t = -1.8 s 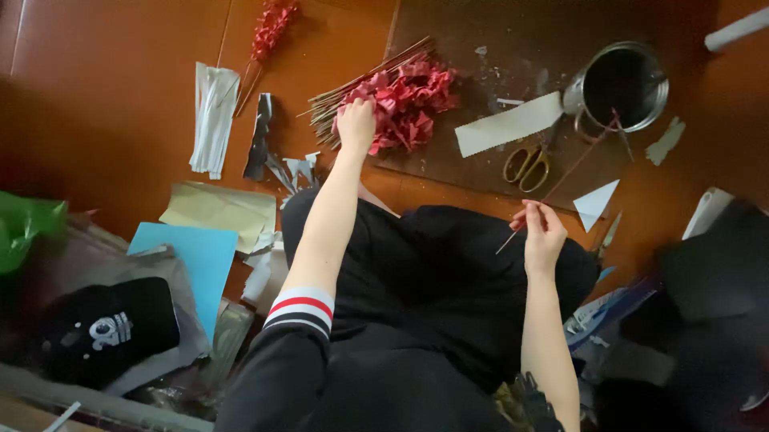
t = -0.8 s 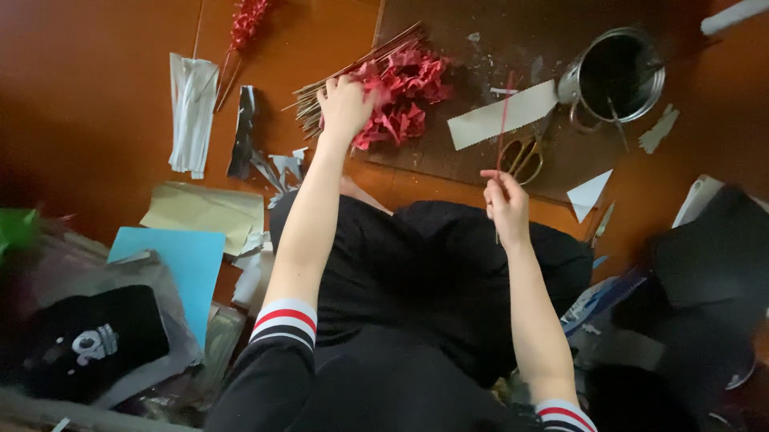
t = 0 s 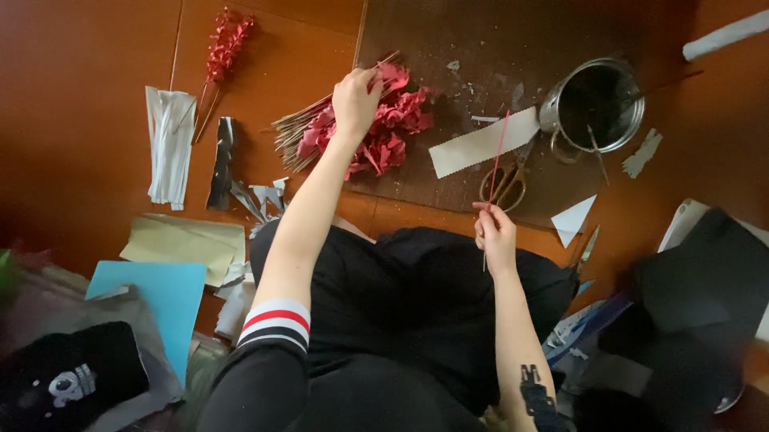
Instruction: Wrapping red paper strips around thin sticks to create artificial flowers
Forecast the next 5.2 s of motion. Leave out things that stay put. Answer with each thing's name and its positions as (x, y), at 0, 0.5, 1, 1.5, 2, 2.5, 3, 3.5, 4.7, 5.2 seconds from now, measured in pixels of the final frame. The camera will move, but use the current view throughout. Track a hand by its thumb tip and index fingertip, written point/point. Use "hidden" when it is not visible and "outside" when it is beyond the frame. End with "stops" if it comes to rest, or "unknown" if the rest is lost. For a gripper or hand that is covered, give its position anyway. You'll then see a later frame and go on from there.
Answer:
thin red-wrapped stick: (493, 190) (525, 127) (515, 180) (433, 232) (574, 202) (539, 199) (565, 218) (604, 200) (686, 208) (530, 191)
fringed red paper strip: (389, 78) (448, 161) (464, 201) (465, 236) (484, 246) (485, 252) (484, 256) (497, 241) (543, 225) (504, 222)
left hand: (380, 80)/(377, 72) (435, 174)/(448, 156) (415, 187)/(385, 133) (460, 223)/(457, 205) (476, 253)/(481, 241) (477, 256)/(486, 247) (483, 265)/(487, 254) (477, 249)/(483, 243) (463, 255)/(465, 251) (490, 235)/(496, 218)
right hand: (482, 210)/(471, 205) (476, 194)/(472, 195) (477, 216)/(477, 211) (459, 261)/(462, 258) (506, 273)/(504, 237) (492, 237)/(496, 237) (516, 235)/(516, 243) (551, 212)/(547, 216) (634, 197)/(630, 200) (505, 218)/(507, 223)

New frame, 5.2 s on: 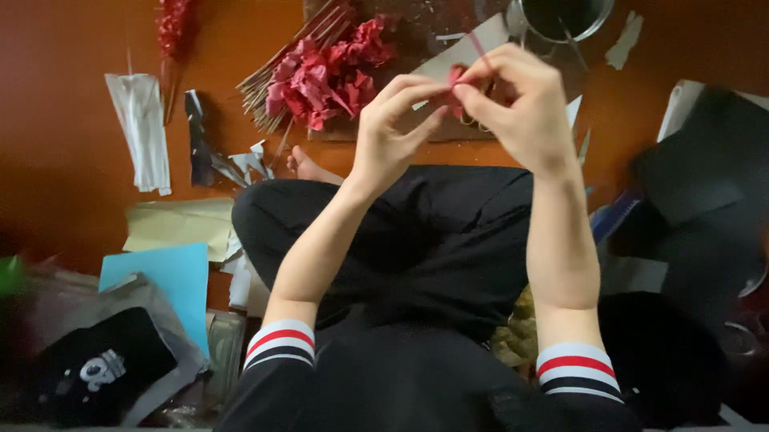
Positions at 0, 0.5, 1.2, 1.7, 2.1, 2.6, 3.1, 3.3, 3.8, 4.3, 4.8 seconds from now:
thin red-wrapped stick: (477, 46) outside (560, 20) (532, 50) (462, 93) (453, 134) (456, 133) (455, 135) (455, 140) (458, 139) (451, 149)
fringed red paper strip: (458, 90) (403, 117) (410, 120) (396, 119) (416, 55) (441, 64) (450, 72) (446, 81) (440, 84) (443, 88) (450, 99)
left hand: (448, 109)/(449, 86) (389, 111)/(392, 106) (397, 110)/(400, 107) (392, 106)/(390, 99) (395, 55)/(402, 42) (412, 60)/(425, 45) (416, 75)/(432, 47) (419, 78)/(427, 52) (417, 80)/(427, 66) stops
right hand: (459, 86)/(461, 90) (582, 32)/(575, 31) (551, 46)/(551, 42) (533, 87)/(528, 80) (481, 160)/(470, 144) (470, 186)/(461, 174) (475, 188)/(465, 173) (478, 191)/(466, 180) (475, 194)/(471, 175) (482, 187)/(479, 171) (475, 196)/(478, 184)

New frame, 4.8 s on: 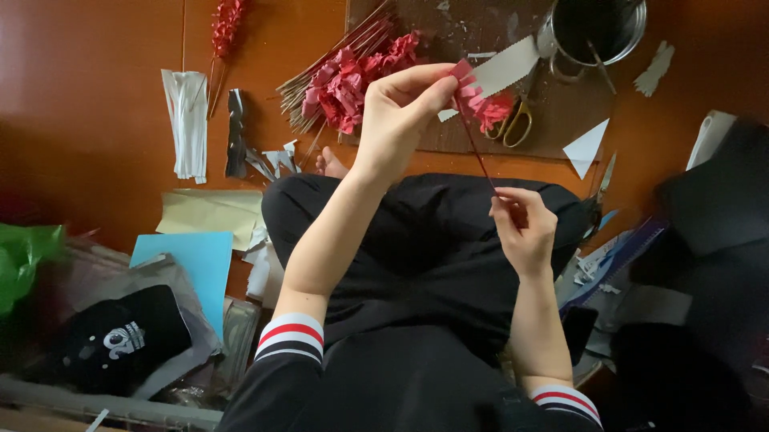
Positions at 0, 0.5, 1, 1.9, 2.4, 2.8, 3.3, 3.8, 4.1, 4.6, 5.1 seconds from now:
left hand: (454, 83)/(460, 71) (452, 90)/(461, 87) (456, 83)/(466, 80) (457, 87)/(468, 71) (453, 102)/(464, 104) (457, 103)/(463, 99) (457, 99)/(468, 91) (453, 97)/(463, 92) (449, 99)/(459, 86) (451, 98)/(460, 87) (447, 95)/(456, 81)
right hand: (496, 202)/(500, 190) (497, 205)/(492, 195) (489, 202)/(491, 196) (505, 197)/(505, 188) (506, 207)/(502, 195) (491, 208)/(485, 192) (487, 209)/(482, 193) (496, 205)/(494, 192) (496, 203)/(495, 193) (508, 199)/(507, 188) (513, 193)/(514, 186)

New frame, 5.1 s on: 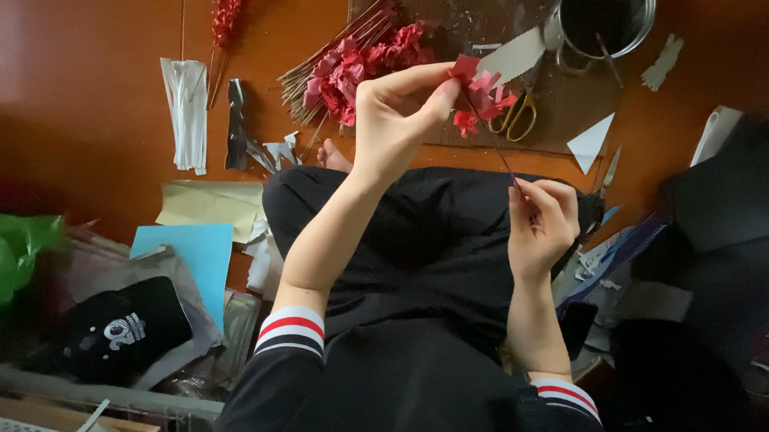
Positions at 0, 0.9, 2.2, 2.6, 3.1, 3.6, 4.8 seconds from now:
thin red-wrapped stick: (494, 143) (478, 147) (474, 136) (471, 137) (476, 129) (473, 128) (456, 121)
fringed red paper strip: (482, 95) (486, 109) (485, 106) (481, 93) (488, 109) (482, 108) (455, 108)
left hand: (454, 85)/(464, 71) (463, 82)/(474, 80) (458, 74)/(463, 66) (460, 78)/(459, 69) (467, 90)/(476, 77) (469, 86)/(489, 80) (463, 99)/(449, 116)
right hand: (518, 187)/(520, 180) (491, 199)/(498, 195) (482, 192)/(486, 194) (479, 193)/(481, 194) (481, 192)/(479, 193) (479, 197)/(475, 192) (474, 190)/(469, 185)

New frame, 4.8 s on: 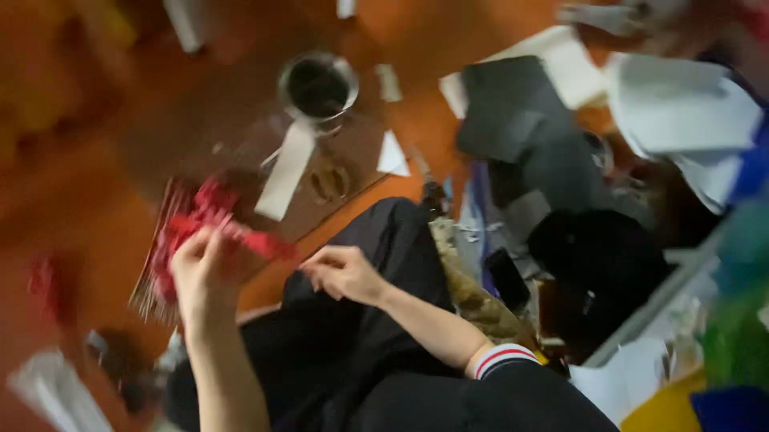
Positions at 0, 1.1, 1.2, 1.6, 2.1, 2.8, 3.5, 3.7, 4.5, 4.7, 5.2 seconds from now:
thin red-wrapped stick: (246, 240) (227, 274) (227, 278) (238, 266) (219, 269) (175, 275) (157, 292) (162, 282) (181, 276) (174, 277) (162, 273)
fringed red paper strip: (237, 234) (219, 265) (218, 265) (214, 254) (182, 252) (137, 258) (118, 250) (104, 255) (161, 262) (140, 264) (127, 267)
left hand: (231, 228)/(231, 245) (194, 272)/(206, 248) (190, 261)/(201, 274) (209, 264)/(199, 258) (176, 270)/(181, 259) (142, 271)/(137, 261) (119, 282)/(123, 269) (129, 272)/(131, 262) (154, 267)/(156, 261) (148, 269)/(151, 263) (134, 270)/(147, 277)
right hand: (311, 266)/(303, 267) (310, 300)/(316, 299) (311, 300)/(310, 296) (303, 286)/(298, 290) (282, 288)/(278, 299) (242, 294)/(232, 286) (236, 237)/(225, 255) (215, 262)/(209, 250) (227, 273)/(247, 291) (216, 217)/(221, 235) (206, 275)/(194, 268)

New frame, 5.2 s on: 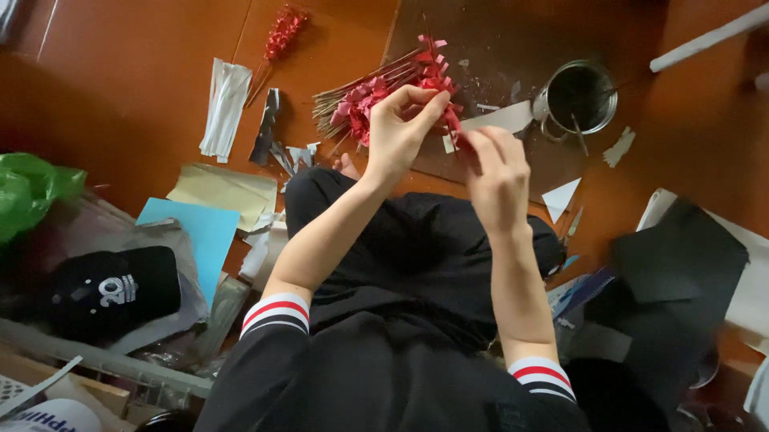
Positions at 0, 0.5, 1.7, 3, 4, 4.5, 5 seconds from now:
thin red-wrapped stick: (449, 114) (430, 103) (447, 111) (452, 110) (494, 110) (477, 93) (471, 84)
fringed red paper strip: (441, 90) (421, 70) (452, 84) (454, 85) (498, 89) (475, 65) (470, 66)
wooden glue applicator stick: (579, 134) (579, 134) (579, 134) (579, 134) (579, 134) (579, 126) (558, 133)
left hand: (446, 96)/(442, 107) (422, 75)/(418, 83) (444, 93)/(447, 102) (447, 102)/(457, 104) (500, 112)/(497, 110) (484, 110)/(476, 110) (481, 95)/(476, 98)
right hand: (460, 142)/(466, 131) (454, 171)/(464, 158) (454, 175)/(440, 175) (457, 170)/(441, 169) (498, 163)/(479, 167) (578, 138)/(591, 129) (574, 165)/(568, 165)

